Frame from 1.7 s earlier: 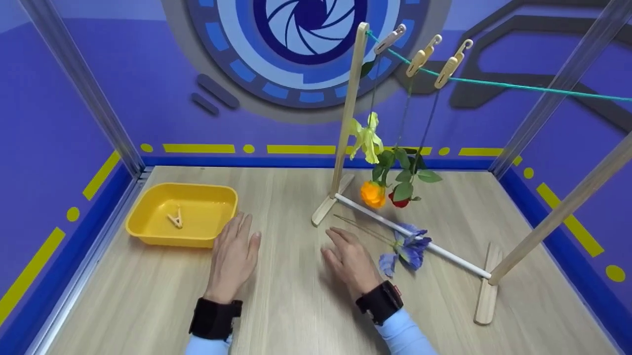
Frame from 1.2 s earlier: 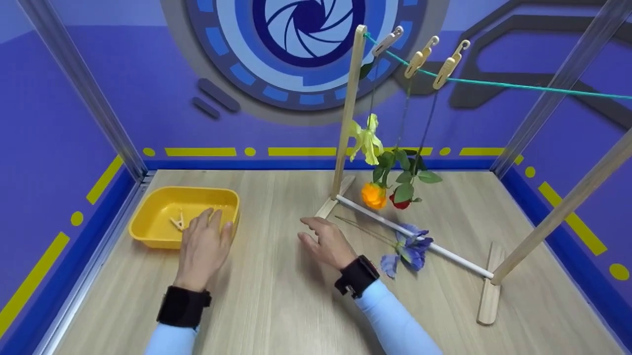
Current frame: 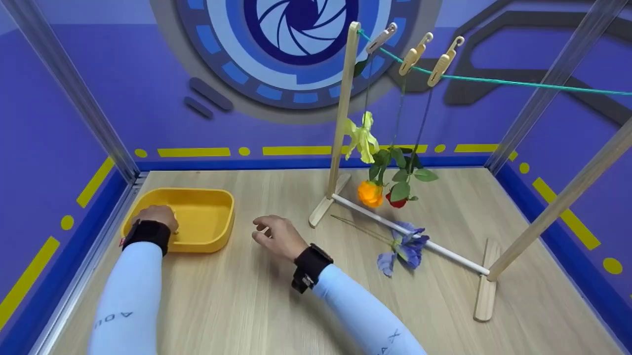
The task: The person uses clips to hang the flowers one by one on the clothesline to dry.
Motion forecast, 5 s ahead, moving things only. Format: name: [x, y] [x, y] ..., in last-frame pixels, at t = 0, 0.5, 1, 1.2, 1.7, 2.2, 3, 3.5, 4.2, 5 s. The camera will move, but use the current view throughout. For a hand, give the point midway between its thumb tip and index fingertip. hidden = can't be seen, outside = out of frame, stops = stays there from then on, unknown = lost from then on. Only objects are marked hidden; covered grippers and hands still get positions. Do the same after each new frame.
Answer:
cream clothes clip with hook: hidden hidden [185, 224] [192, 219] [211, 204] [253, 210] [297, 235] [306, 244] [311, 245] [315, 249]
right hand: [258, 232] [252, 236] [255, 237] [258, 238] [272, 240] [288, 237] [311, 247] [315, 254] [319, 250] [324, 250]

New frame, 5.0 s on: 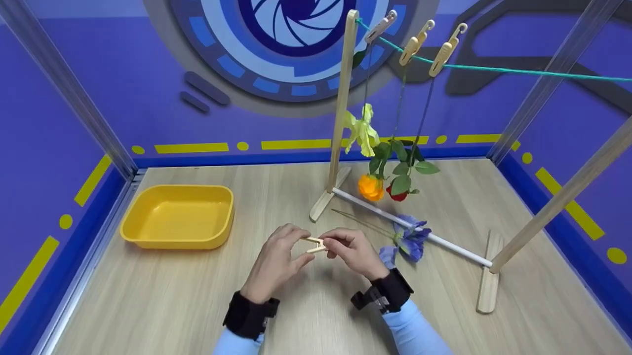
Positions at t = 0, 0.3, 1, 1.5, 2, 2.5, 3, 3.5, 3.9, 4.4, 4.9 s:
blue-purple flower with thin stem: [397, 238] [397, 238] [397, 238] [404, 237] [404, 243] [399, 242] [376, 249] [356, 256] stops
cream clothes clip with hook: [316, 245] [315, 244] [306, 238] [304, 237] [302, 236] [296, 234] [286, 230] stops
left hand: [316, 250] [315, 250] [305, 245] [302, 243] [302, 243] [295, 240] [285, 236] stops
right hand: [325, 245] [328, 243] [373, 230] [375, 238] [379, 243] [372, 243] [350, 251] [342, 260] [339, 262] [329, 261] [329, 265]

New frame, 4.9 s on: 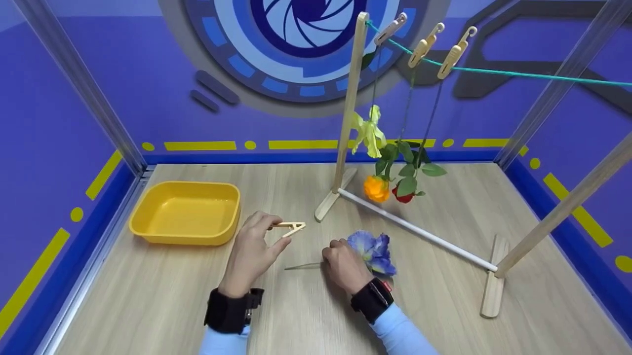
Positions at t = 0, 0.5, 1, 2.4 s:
blue-purple flower with thin stem: [358, 255] [363, 254] [378, 258] hidden
right hand: [333, 264] [338, 259] [350, 246] unknown

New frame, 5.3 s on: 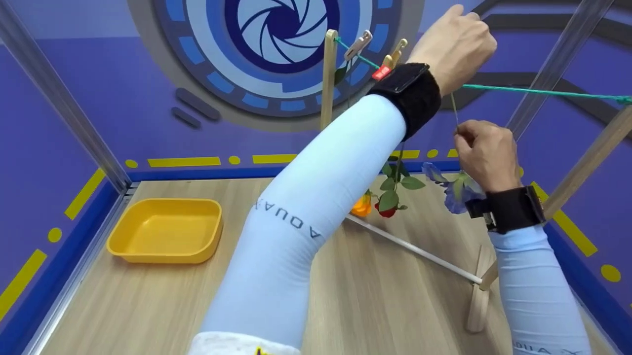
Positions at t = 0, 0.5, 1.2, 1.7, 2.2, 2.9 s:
left hand: [467, 53] [471, 62] [466, 68] stops

